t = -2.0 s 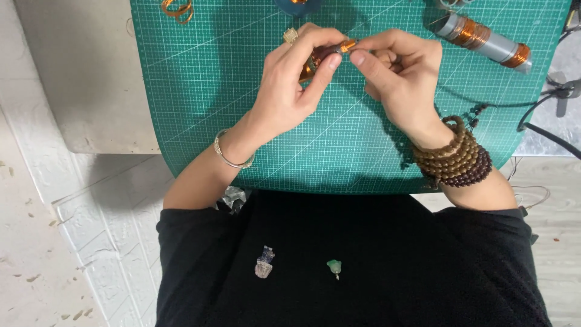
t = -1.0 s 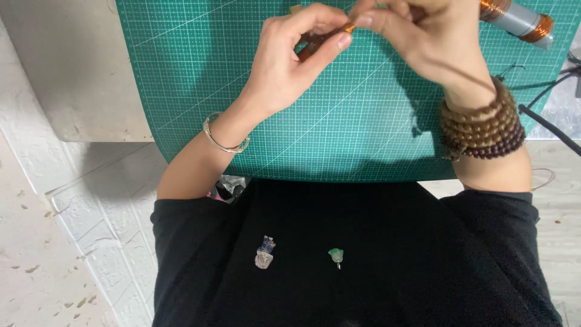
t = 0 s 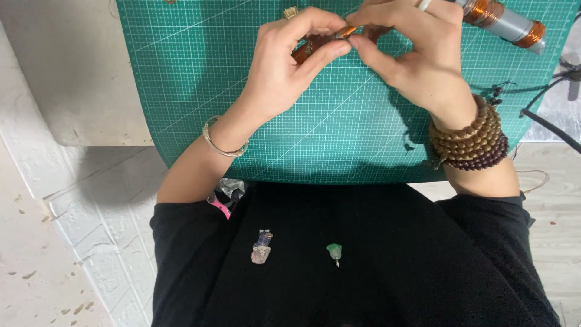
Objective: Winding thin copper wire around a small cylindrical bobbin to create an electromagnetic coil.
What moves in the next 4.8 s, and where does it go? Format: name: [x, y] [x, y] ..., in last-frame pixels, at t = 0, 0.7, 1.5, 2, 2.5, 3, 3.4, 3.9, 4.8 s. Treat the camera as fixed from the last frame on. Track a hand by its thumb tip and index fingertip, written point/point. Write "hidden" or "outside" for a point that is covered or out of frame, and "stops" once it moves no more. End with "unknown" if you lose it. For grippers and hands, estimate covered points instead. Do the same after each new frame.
left hand: [350, 47]/[345, 31] [346, 46]/[349, 36] [343, 47]/[348, 30] [345, 44]/[350, 30] [340, 50]/[346, 42] [332, 39]/[338, 38] [330, 40]/[337, 36] [333, 41]/[339, 39] [315, 21]/[325, 17]
right hand: [349, 35]/[352, 24] [352, 34]/[355, 31] [352, 34]/[360, 32] [353, 31]/[360, 24] [348, 50]/[357, 36] [343, 51]/[348, 35] [343, 52]/[344, 30] [343, 53]/[346, 34] [344, 33]/[341, 30]

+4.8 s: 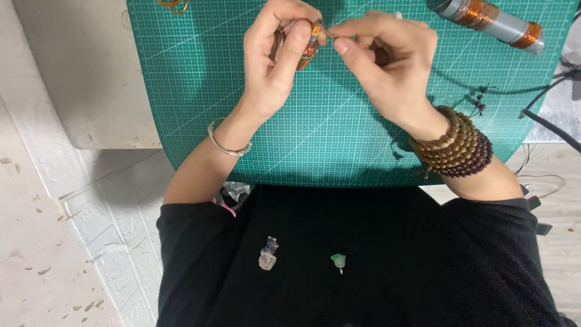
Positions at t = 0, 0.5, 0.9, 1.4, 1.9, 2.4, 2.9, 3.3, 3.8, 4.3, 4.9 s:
small cylindrical bobbin wound with copper wire: [310, 45] [318, 39] [311, 37] [321, 36] [320, 38] [337, 31] [345, 55] [347, 58] [343, 60] [344, 47] [324, 45]
left hand: [305, 27]/[315, 24] [308, 29]/[334, 15] [316, 36]/[329, 27] [322, 41]/outside [332, 42]/[342, 17] [337, 37]/[342, 0] [349, 54]/[344, 43] [353, 57]/[348, 42] [345, 59]/[342, 51] [345, 49]/[343, 45] [339, 43]/[346, 18]
right hand: [336, 38]/[333, 35] [336, 41]/[331, 38] [338, 40]/[334, 38] [341, 43]/[336, 40] [346, 39]/[345, 37] [348, 34]/[350, 39] [350, 33]/[355, 37] [350, 41]/[356, 34] [349, 44]/[353, 39] [354, 47]/[354, 45] [352, 62]/[353, 63]

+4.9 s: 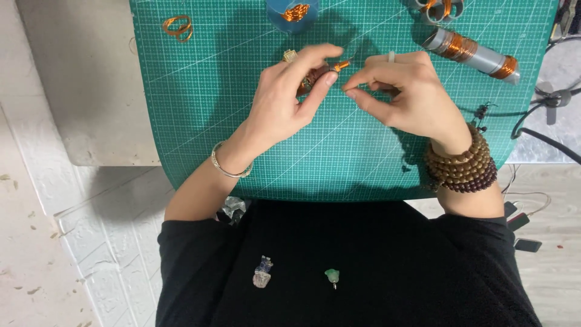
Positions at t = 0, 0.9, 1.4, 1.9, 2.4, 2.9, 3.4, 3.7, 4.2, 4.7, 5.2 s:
small cylindrical bobbin wound with copper wire: [320, 75] [328, 66] [314, 68] [319, 80] [320, 86] [318, 80] [326, 76] [328, 74] [319, 80] [314, 90] [314, 96]
left hand: [333, 74]/[340, 53] [328, 71]/[333, 52] [327, 68]/[328, 52] [322, 67]/[334, 57] [325, 75]/[346, 64] [328, 79]/[333, 76] [324, 82]/[339, 74] [322, 79]/[336, 75] [327, 82]/[333, 74] [327, 88]/[329, 90] [330, 98]/[331, 100]
right hand: [346, 91]/[346, 91] [338, 73]/[337, 73] [344, 70]/[337, 63] [347, 79]/[342, 70] [348, 86]/[340, 77] [347, 88]/[341, 80] [347, 86]/[341, 82] [348, 86]/[342, 81] [347, 90]/[343, 84] [342, 96]/[337, 92] [342, 86]/[342, 84]

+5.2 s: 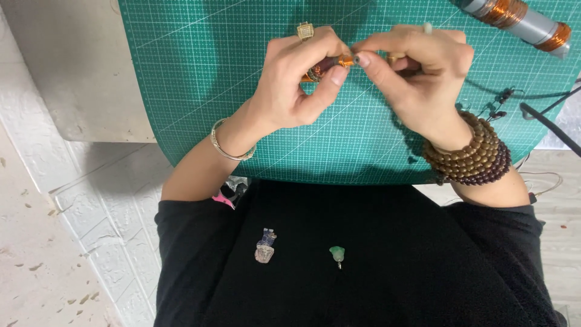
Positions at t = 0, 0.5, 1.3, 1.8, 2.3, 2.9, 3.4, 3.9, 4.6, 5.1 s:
small cylindrical bobbin wound with copper wire: [325, 67] [338, 78] [337, 74] [324, 56] [333, 60] [332, 66] [330, 69] [328, 72] [329, 66] [320, 75]
left hand: [344, 70]/[344, 72] [357, 79]/[347, 82] [346, 71]/[345, 63] [339, 57]/[339, 40] [340, 46]/[357, 30] [342, 50]/[360, 51] [340, 55]/[347, 47] [334, 57]/[343, 68] [337, 67]/[341, 73] [323, 79]/[336, 86]
right hand: [358, 54]/[358, 52] [356, 35]/[359, 31] [370, 44]/[368, 46] [370, 50]/[368, 47] [369, 65]/[356, 47] [367, 70]/[355, 53] [357, 82]/[350, 66] [352, 89]/[342, 73] [356, 83]/[349, 66] [347, 95]/[340, 79]

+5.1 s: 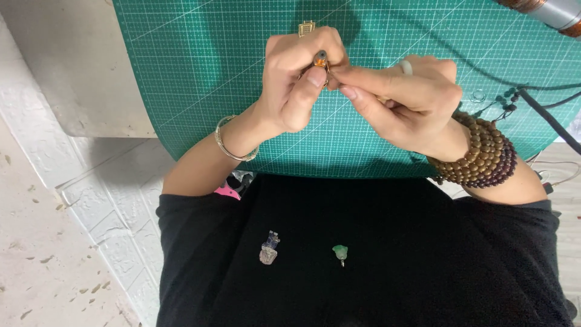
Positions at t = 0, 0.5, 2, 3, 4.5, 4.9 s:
small cylindrical bobbin wound with copper wire: [319, 67] [316, 74] [328, 54] [337, 55] [338, 61] [334, 58]
left hand: [321, 72]/[337, 78] [321, 80]/[334, 84] [342, 58]/[353, 56] [337, 62]/[348, 66] [339, 68]/[361, 60] [337, 65]/[361, 51]
right hand: [350, 87]/[342, 71] [346, 92]/[339, 80] [368, 62]/[362, 52] [370, 72]/[365, 62] [371, 80]/[361, 67] [364, 81]/[357, 70]

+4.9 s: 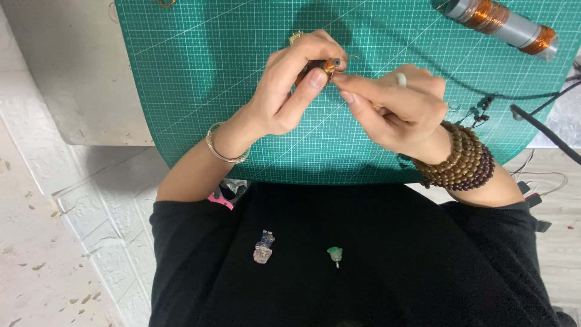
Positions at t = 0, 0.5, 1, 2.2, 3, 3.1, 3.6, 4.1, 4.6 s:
small cylindrical bobbin wound with copper wire: [319, 70] [317, 68] [316, 68] [312, 58] [311, 53] [312, 51] [321, 73] [323, 60] [311, 66]
left hand: [320, 76]/[342, 64] [327, 75]/[339, 59] [334, 74]/[331, 54] [320, 64]/[339, 49] [323, 57]/[337, 40] [327, 56]/[336, 37] [344, 75]/[338, 56] [340, 62]/[340, 51] [331, 66]/[329, 55]
right hand: [346, 91]/[340, 81] [348, 90]/[342, 79] [353, 81]/[347, 67] [350, 76]/[344, 64] [343, 74]/[338, 58] [349, 67]/[345, 54] [368, 36]/[361, 37] [372, 63]/[373, 65] [362, 41]/[363, 47]

